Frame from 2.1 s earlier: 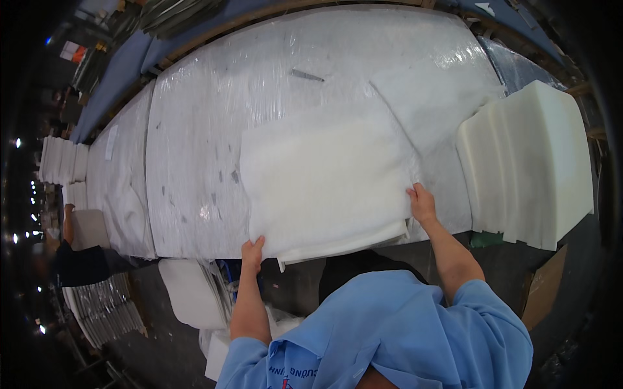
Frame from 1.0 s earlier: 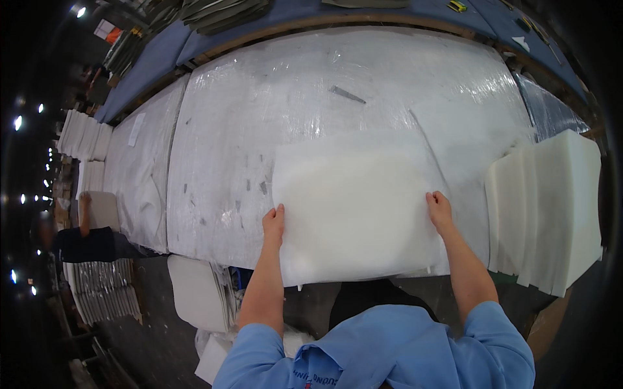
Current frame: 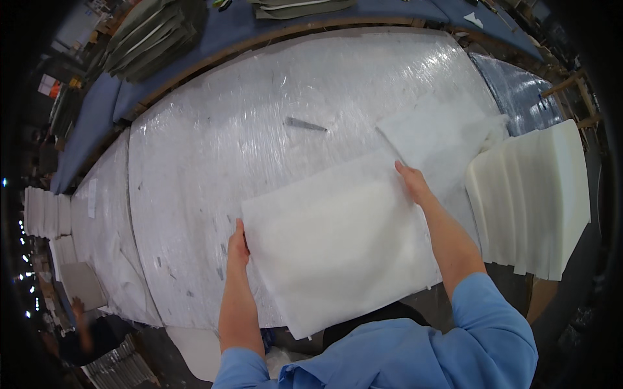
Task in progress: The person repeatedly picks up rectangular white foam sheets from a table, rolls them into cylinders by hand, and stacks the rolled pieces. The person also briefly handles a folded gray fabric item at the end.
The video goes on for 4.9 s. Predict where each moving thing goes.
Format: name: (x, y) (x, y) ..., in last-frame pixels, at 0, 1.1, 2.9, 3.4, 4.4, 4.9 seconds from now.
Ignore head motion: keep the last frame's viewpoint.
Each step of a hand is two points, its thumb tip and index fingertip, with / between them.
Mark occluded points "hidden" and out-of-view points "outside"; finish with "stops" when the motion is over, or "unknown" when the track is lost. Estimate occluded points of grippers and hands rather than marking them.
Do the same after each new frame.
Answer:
white foam pad wrapped in batting: (333, 236) (339, 246) (341, 248) (337, 247) (343, 255) (345, 253)
left hand: (244, 218)/(253, 222) (274, 275)/(277, 277) (283, 293)/(282, 294) (280, 292)/(279, 293) (287, 297)/(299, 293) (286, 303)/(295, 304)
right hand: (395, 164)/(396, 172) (413, 238)/(416, 234) (418, 243)/(421, 244) (419, 243)/(421, 240) (416, 242)/(414, 250) (418, 245)/(414, 254)

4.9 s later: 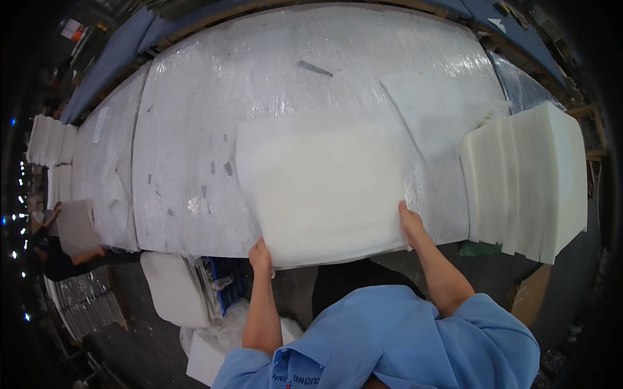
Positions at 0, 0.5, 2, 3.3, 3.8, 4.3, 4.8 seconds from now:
white foam pad wrapped in batting: (327, 193) (324, 187) (321, 183) (320, 178) (322, 181) (319, 180) (317, 178)
left hand: (260, 234)/(268, 240) (243, 211)/(247, 214) (227, 190)/(230, 192) (240, 154)/(246, 161) (240, 153)/(241, 161) (238, 150)/(240, 159) (257, 172)/(252, 172)
right hand: (401, 200)/(397, 213) (414, 176)/(411, 180) (424, 156)/(423, 159) (394, 136)/(395, 146) (396, 138)/(397, 149) (393, 136)/(397, 147) (384, 155)/(393, 154)

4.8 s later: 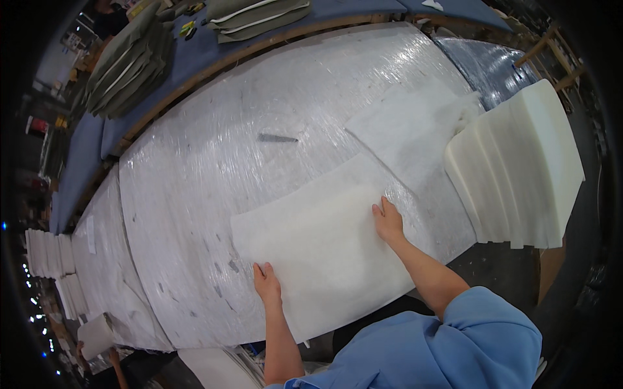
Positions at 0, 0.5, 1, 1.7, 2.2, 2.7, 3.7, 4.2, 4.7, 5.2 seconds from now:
left hand: (262, 261)/(257, 260) (249, 253)/(265, 255) (250, 254)/(265, 257) (248, 229)/(256, 240) (258, 227)/(258, 231) (246, 242)/(240, 239) (239, 249)/(244, 247) (248, 243)/(256, 246) (241, 258)/(253, 259) (251, 268)/(259, 268)
right hand: (375, 203)/(383, 197) (379, 188)/(378, 204) (383, 187)/(381, 204) (367, 167)/(373, 177) (365, 177)/(374, 179) (350, 192)/(355, 180) (372, 176)/(375, 169) (379, 179)/(373, 184) (391, 183)/(387, 192) (388, 198)/(382, 210)

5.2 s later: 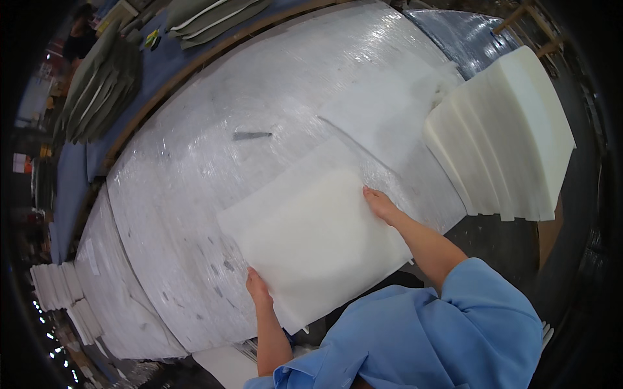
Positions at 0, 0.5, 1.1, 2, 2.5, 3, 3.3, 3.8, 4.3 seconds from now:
left hand: (243, 266)/(251, 265) (256, 283)/(269, 282) (273, 288)/(266, 287) (274, 296)/(279, 291) (263, 291)/(275, 285) (261, 307)/(267, 307) (276, 305)/(286, 303) (275, 301)/(286, 293) (286, 314)/(290, 315)
right hand: (368, 181)/(364, 193) (373, 211)/(375, 223) (382, 217)/(384, 220) (380, 220)/(378, 221) (378, 204)/(376, 219) (398, 208)/(395, 218) (387, 226)/(384, 236) (387, 214)/(381, 226) (395, 233)/(393, 239)

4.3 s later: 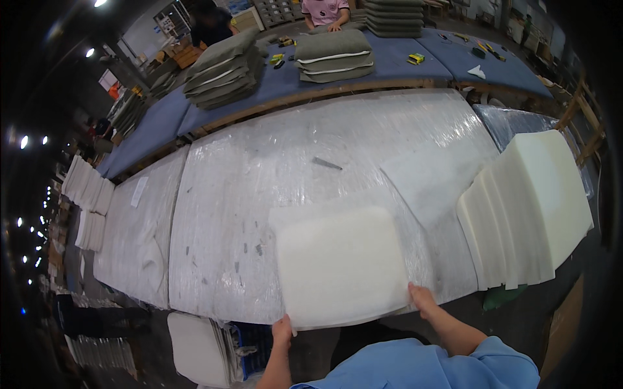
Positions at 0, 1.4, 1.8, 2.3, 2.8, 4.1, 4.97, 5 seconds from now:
white foam pad wrapped in batting: (341, 265) (342, 264) (341, 267) (343, 260) (338, 261) (320, 262) (308, 297) (310, 296)
left hand: (284, 312)/(286, 318) (288, 313)/(294, 319) (280, 284)/(286, 291) (283, 246)/(286, 258) (270, 246)/(284, 249) (240, 264)/(255, 260) (253, 288)/(262, 280) (254, 288)/(262, 280)
right hand: (410, 281)/(407, 290) (408, 282)/(409, 295) (409, 260)/(407, 275) (398, 221)/(396, 233) (402, 226)/(403, 227) (438, 265)/(460, 245) (311, 285)/(325, 279) (314, 283)/(328, 277)

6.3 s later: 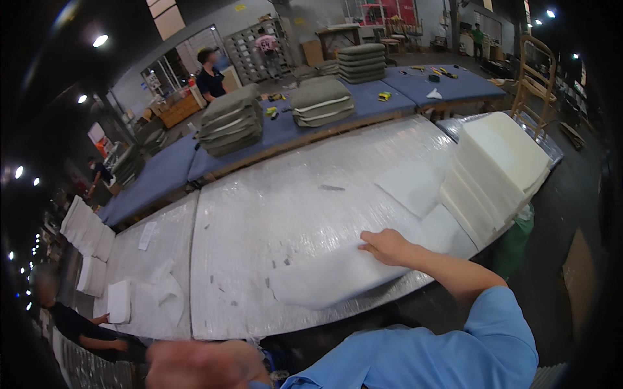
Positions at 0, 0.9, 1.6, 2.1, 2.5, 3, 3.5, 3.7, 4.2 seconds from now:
white foam pad wrapped in batting: (355, 267) (355, 263) (371, 256) (377, 257) (362, 262) (353, 257) (360, 260) (365, 255) (349, 241)
left hand: (236, 386)/(232, 361) outside (354, 258)/(341, 261) (353, 257)/(347, 258) (330, 263)/(323, 259) (351, 290)/(356, 295) (352, 280)/(352, 278) (353, 261)/(355, 252) (332, 248)/(336, 246)
right hand: (360, 249)/(367, 243) (358, 239)/(368, 235) (371, 243)/(379, 235) (389, 236)/(396, 231) (387, 237)/(393, 234) (381, 231)/(384, 228) (371, 247)/(365, 255) (368, 250)/(359, 259) (365, 239)/(357, 242)

